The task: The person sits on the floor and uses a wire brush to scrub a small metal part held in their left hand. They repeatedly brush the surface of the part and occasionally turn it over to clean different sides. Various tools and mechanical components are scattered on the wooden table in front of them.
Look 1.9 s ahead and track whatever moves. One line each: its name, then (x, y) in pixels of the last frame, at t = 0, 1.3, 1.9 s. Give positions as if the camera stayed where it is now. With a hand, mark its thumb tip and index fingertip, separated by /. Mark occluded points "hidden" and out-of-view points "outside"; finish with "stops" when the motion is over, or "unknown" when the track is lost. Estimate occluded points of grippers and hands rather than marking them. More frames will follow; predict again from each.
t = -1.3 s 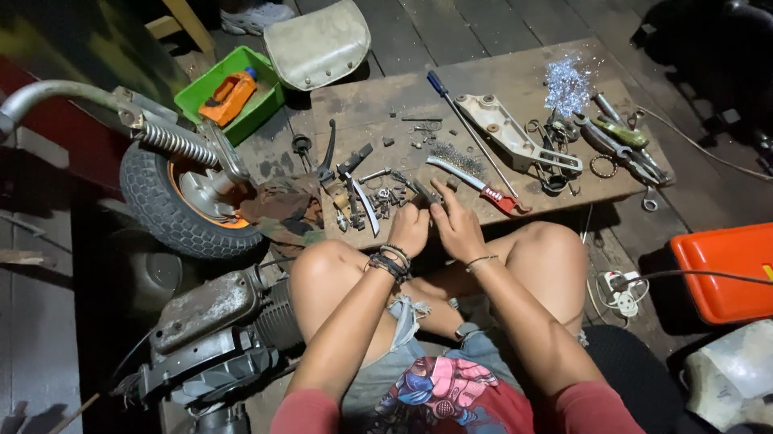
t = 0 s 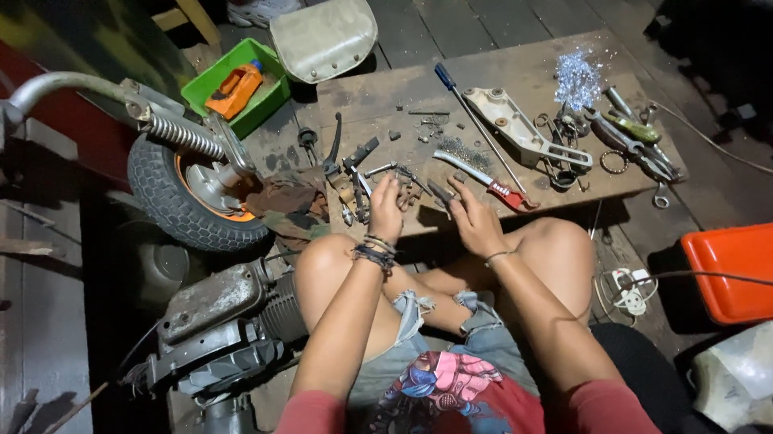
left hand: (392, 183)/(401, 193) (418, 189)/(423, 196) (409, 182)/(410, 175)

